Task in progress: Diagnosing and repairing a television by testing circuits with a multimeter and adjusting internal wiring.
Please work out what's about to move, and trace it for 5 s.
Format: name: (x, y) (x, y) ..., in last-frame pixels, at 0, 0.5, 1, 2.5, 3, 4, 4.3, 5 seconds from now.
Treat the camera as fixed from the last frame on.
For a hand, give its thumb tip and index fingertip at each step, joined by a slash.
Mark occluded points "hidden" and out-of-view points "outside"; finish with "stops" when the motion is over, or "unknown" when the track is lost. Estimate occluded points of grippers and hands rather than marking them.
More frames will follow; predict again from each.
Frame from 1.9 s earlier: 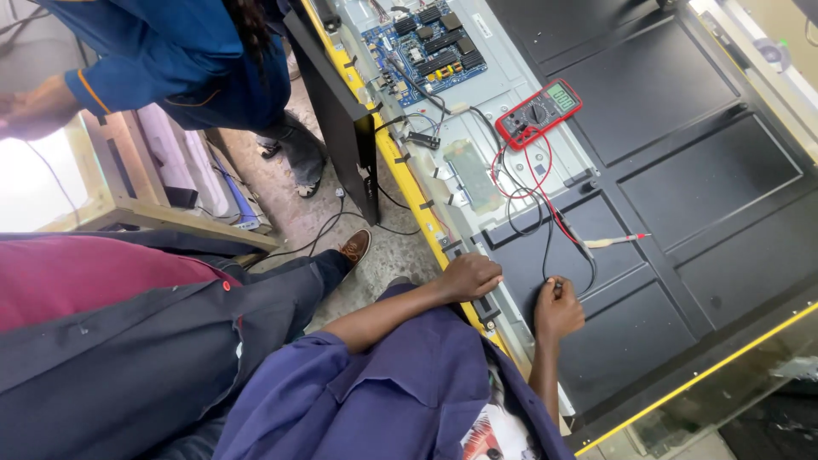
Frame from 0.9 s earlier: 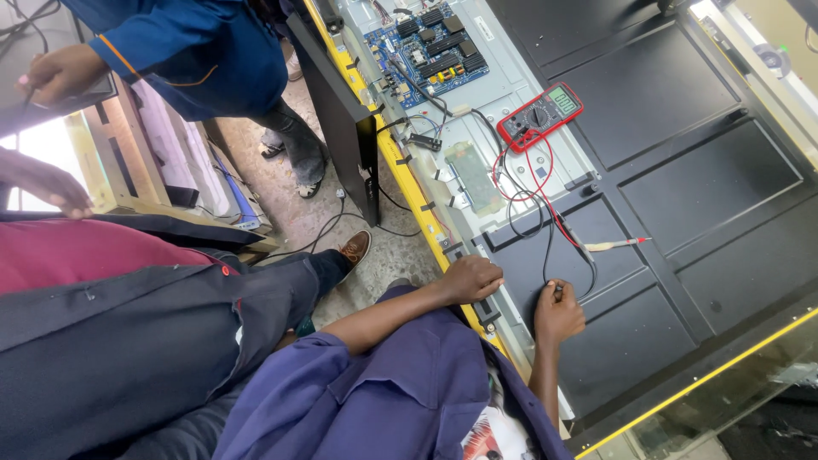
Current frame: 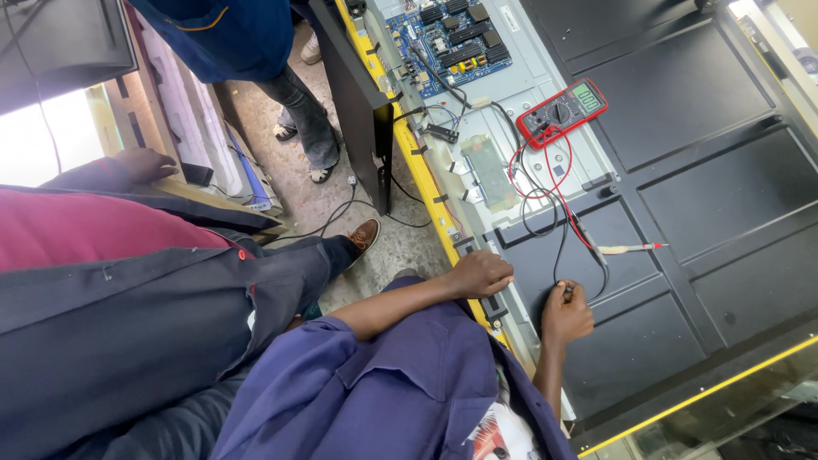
left hand: (513, 277)/(505, 278) (513, 278)/(504, 279) (513, 278)/(504, 278) (513, 277)/(509, 276) (514, 278)/(506, 278) (500, 250)/(492, 262) (458, 213)/(460, 230) (458, 186)/(467, 169)

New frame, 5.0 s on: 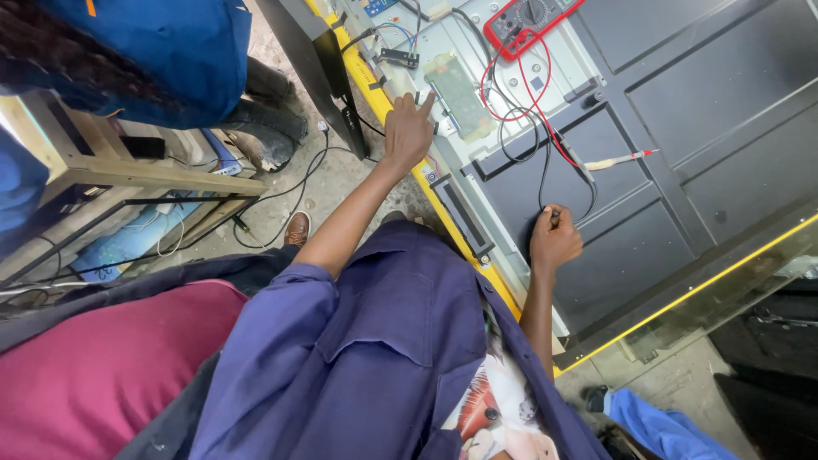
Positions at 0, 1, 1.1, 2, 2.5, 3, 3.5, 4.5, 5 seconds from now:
left hand: (425, 118)/(432, 96) (424, 117)/(432, 96) (424, 117)/(432, 95) (488, 171)/(489, 168) (509, 199)/(521, 167) stops

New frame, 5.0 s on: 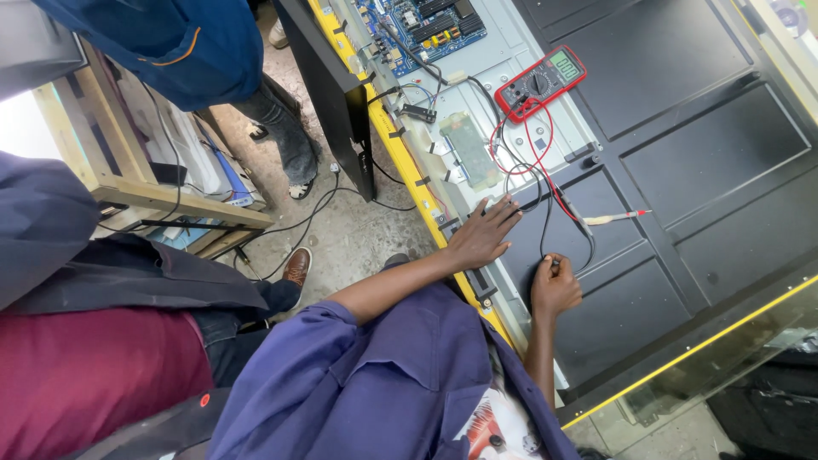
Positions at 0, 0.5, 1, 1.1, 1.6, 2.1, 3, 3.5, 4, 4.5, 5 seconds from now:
small black cylindrical component: (555, 266) (554, 266) (556, 266) (556, 265) (526, 271) (492, 274) (500, 295) (502, 289) (497, 281) (484, 263) (493, 267)
left hand: (512, 243)/(522, 214) (511, 242)/(521, 216) (504, 253)/(515, 224) (505, 254)/(516, 223) (502, 247)/(515, 220) (495, 236)/(508, 214) (497, 233)/(506, 213) (499, 230)/(508, 212) (495, 230)/(505, 214) (492, 228)/(502, 213) (493, 218)/(507, 209)
right hand: (550, 259)/(551, 259) (550, 259)/(551, 259) (551, 259)/(552, 259) (550, 258)/(552, 259) (518, 263)/(515, 260) (482, 271)/(483, 266) (486, 291)/(492, 286) (489, 283)/(495, 285) (487, 277)/(492, 279) (474, 264)/(485, 267) (483, 265)/(488, 265)

